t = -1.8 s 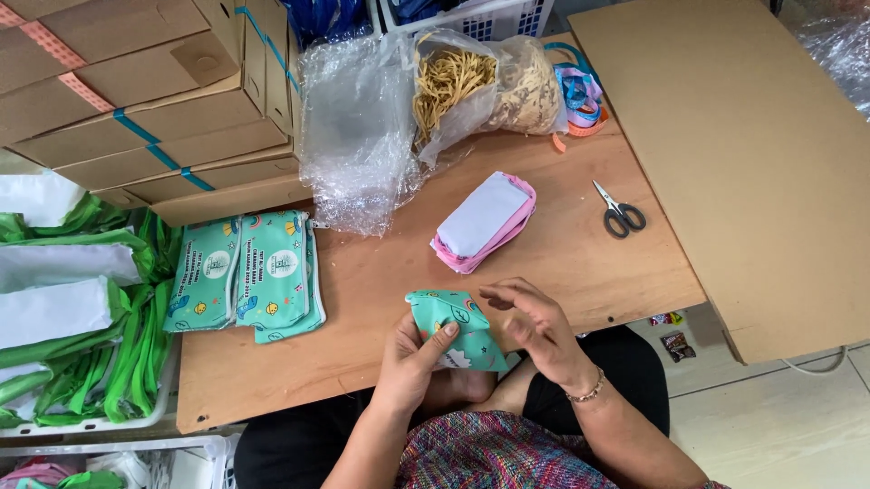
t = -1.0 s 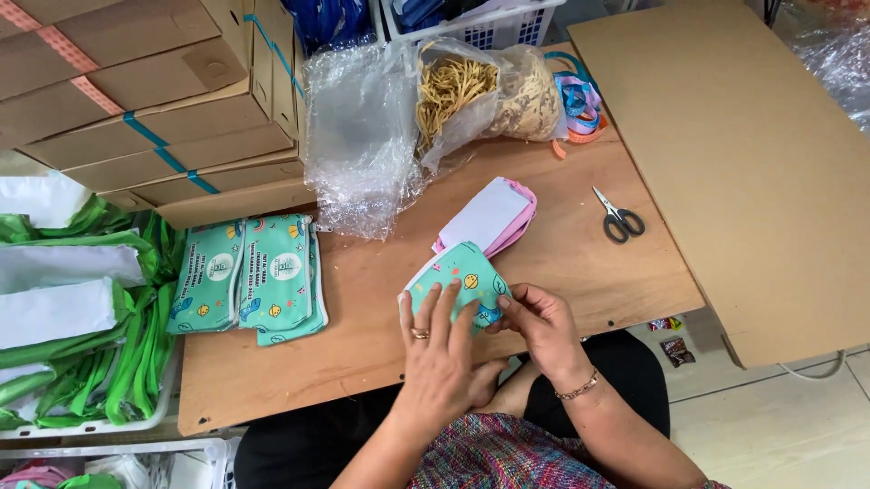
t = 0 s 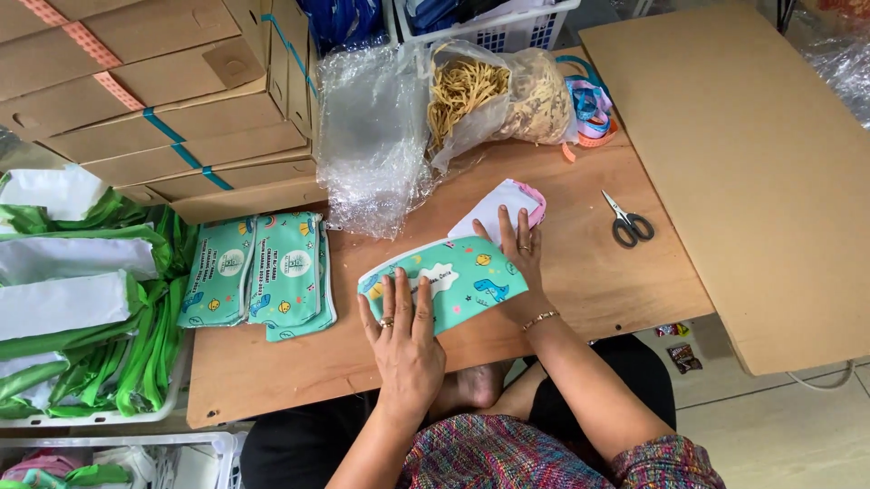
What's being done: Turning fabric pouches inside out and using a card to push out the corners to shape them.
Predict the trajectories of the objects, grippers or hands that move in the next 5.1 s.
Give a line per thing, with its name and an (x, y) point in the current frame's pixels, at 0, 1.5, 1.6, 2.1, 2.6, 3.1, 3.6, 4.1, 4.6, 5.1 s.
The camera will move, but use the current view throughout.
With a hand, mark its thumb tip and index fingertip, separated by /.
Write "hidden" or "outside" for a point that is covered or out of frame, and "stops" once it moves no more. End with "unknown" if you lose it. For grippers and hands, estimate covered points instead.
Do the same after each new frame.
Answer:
teal printed zipper pouch: (442, 285) (466, 298) (470, 307) (473, 307) (475, 304) (470, 301) (478, 308) (465, 308) (473, 306) (474, 304)
stack of pink and white pouches: (498, 217) (736, 464) (736, 464) (736, 464) (736, 464) hidden hidden hidden hidden hidden
left hand: (408, 327)/(424, 279) (454, 316)/(470, 294) (446, 347)/(461, 310) (473, 324)/(455, 283) (461, 316)/(451, 279) (474, 319)/(450, 279) (474, 313)/(450, 278) (430, 303)/(404, 278) (430, 305)/(405, 285) (426, 305)/(411, 274)
right hand: (470, 261)/(474, 223) (518, 305)/(520, 269) (517, 299)/(520, 271) (453, 334)/(469, 285) (445, 341)/(464, 282) (461, 315)/(486, 266) (492, 297)/(515, 255) (472, 300)/(484, 261) (433, 323)/(451, 280) (414, 348)/(421, 302)

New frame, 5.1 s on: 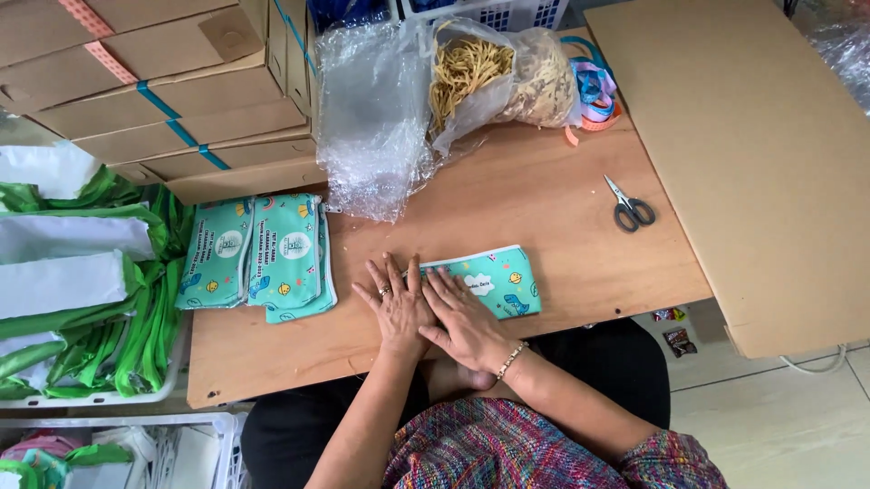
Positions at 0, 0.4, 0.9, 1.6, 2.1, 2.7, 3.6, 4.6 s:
left hand: (426, 288)/(412, 257) (429, 287)/(416, 260) (429, 287)/(415, 259) (431, 288)/(415, 262) (430, 288)/(414, 260) (429, 287)/(413, 257) (429, 288)/(413, 261) (444, 288)/(426, 261)
right hand: (415, 329)/(422, 284) (505, 261)/(544, 228) (502, 266)/(528, 233) (492, 275)/(503, 257) (465, 286)/(492, 292) (454, 288)/(485, 242) (476, 280)/(501, 239) (497, 279)/(505, 251)

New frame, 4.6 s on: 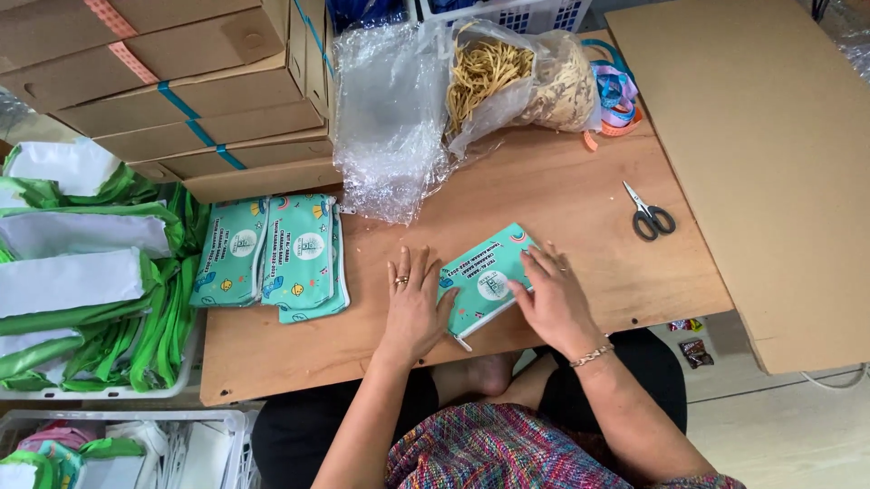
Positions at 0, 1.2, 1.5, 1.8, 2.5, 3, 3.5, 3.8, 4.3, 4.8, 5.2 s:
teal printed zipper pouch: (484, 283) (483, 273) (477, 280) (457, 277) stops
left hand: (457, 292)/(439, 263) (473, 297)/(435, 263) (476, 306)/(453, 278) (475, 297)/(451, 265) (474, 304)/(451, 258) (476, 305)/(451, 262) (470, 300)/(448, 260) (473, 304)/(451, 260) (489, 308)/(446, 257) (485, 311)/(453, 268) (486, 304)/(454, 265)
right hand: (511, 283)/(521, 255) (519, 266)/(547, 238) (509, 239)/(506, 220) (452, 262)/(463, 237) (424, 273)/(456, 238) (427, 263)/(459, 228) (433, 270)/(456, 234) (430, 280)/(454, 243) (422, 265)/(440, 234) (409, 264)/(424, 232) (405, 263)/(421, 234)

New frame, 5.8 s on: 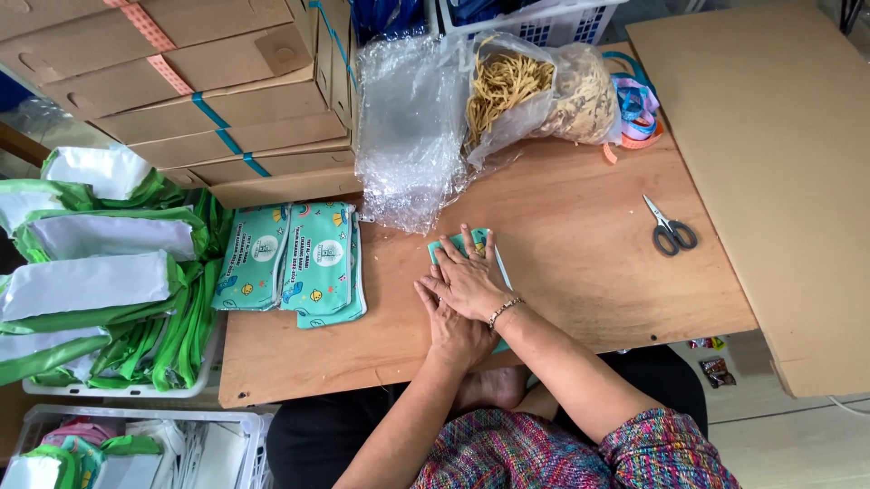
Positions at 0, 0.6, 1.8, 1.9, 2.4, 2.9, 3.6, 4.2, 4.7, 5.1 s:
teal printed zipper pouch: (470, 291) (471, 291) (469, 284) (470, 284) (470, 286) (472, 284) (463, 313) (503, 301) (498, 301) (492, 283)
left hand: (502, 318)/(474, 278) (490, 307)/(457, 271) (510, 299)/(482, 270) (509, 301)/(482, 270) (513, 302)/(483, 272) (514, 303)/(484, 271) (496, 325)/(467, 299) (473, 328)/(453, 282) (477, 320)/(449, 285) (440, 303)/(446, 299)
right hand: (422, 282)/(438, 249) (467, 301)/(482, 274) (522, 330)/(525, 328) (522, 321)/(526, 320) (505, 263)/(512, 261) (505, 226)/(507, 225) (516, 306)/(510, 294) (447, 338)/(460, 294) (515, 273)/(529, 238) (535, 251)/(535, 230)

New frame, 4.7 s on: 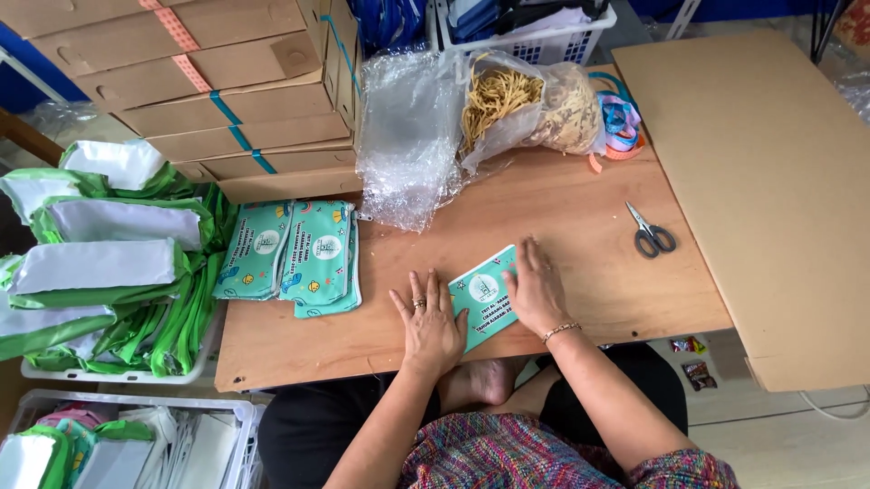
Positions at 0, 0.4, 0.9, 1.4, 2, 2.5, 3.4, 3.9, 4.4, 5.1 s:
teal printed zipper pouch: (487, 297) (481, 278) (481, 264) (478, 263) (477, 266) (479, 264) (456, 271) (416, 293) (365, 239) (323, 251)
left hand: (467, 315)/(440, 281) (431, 295)/(436, 291) (455, 291)/(430, 264) (451, 298)/(434, 269) (451, 297)/(432, 268) (452, 295)/(431, 268) (433, 240)/(442, 255) (378, 278)/(380, 294) (299, 272)/(293, 272) (323, 274)/(301, 263)
right hand: (504, 271)/(518, 239) (522, 250)/(522, 230) (466, 292)/(484, 264) (484, 262)/(508, 235) (475, 245)/(495, 221) (500, 275)/(513, 249) (494, 244)/(487, 268) (460, 333)/(456, 319) (417, 289)/(408, 264) (354, 279)/(361, 277)

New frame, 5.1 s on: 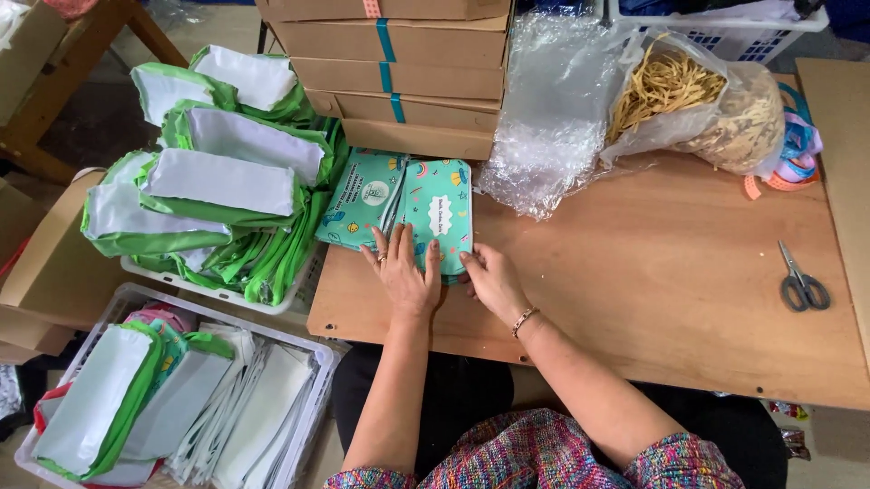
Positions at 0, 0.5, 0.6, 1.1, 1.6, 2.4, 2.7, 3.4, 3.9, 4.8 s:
teal printed zipper pouch: (436, 217) (448, 221) (447, 220) (466, 202) (495, 175) (439, 220) (442, 217) (439, 223) stops
teal printed zipper pouch: (422, 224) (416, 228) (415, 229) (458, 222) (464, 196) hidden hidden hidden hidden hidden
left hand: (436, 242)/(412, 225) (406, 241)/(401, 228) (408, 249)/(396, 235) (400, 250)/(381, 228) (359, 237)/(352, 228) (418, 243)/(388, 226) (445, 258)/(422, 231) (436, 257)/(424, 242) (452, 248)/(444, 226) (475, 252)/(453, 231)
right hand: (461, 254)/(463, 252) (464, 250)/(473, 253) (460, 250)/(468, 248) (483, 230)/(492, 221) (514, 216)/(514, 198) (458, 251)/(487, 215) (431, 271)/(433, 240) (483, 256)/(499, 267) (470, 276)/(459, 247) (469, 214)/(470, 212)

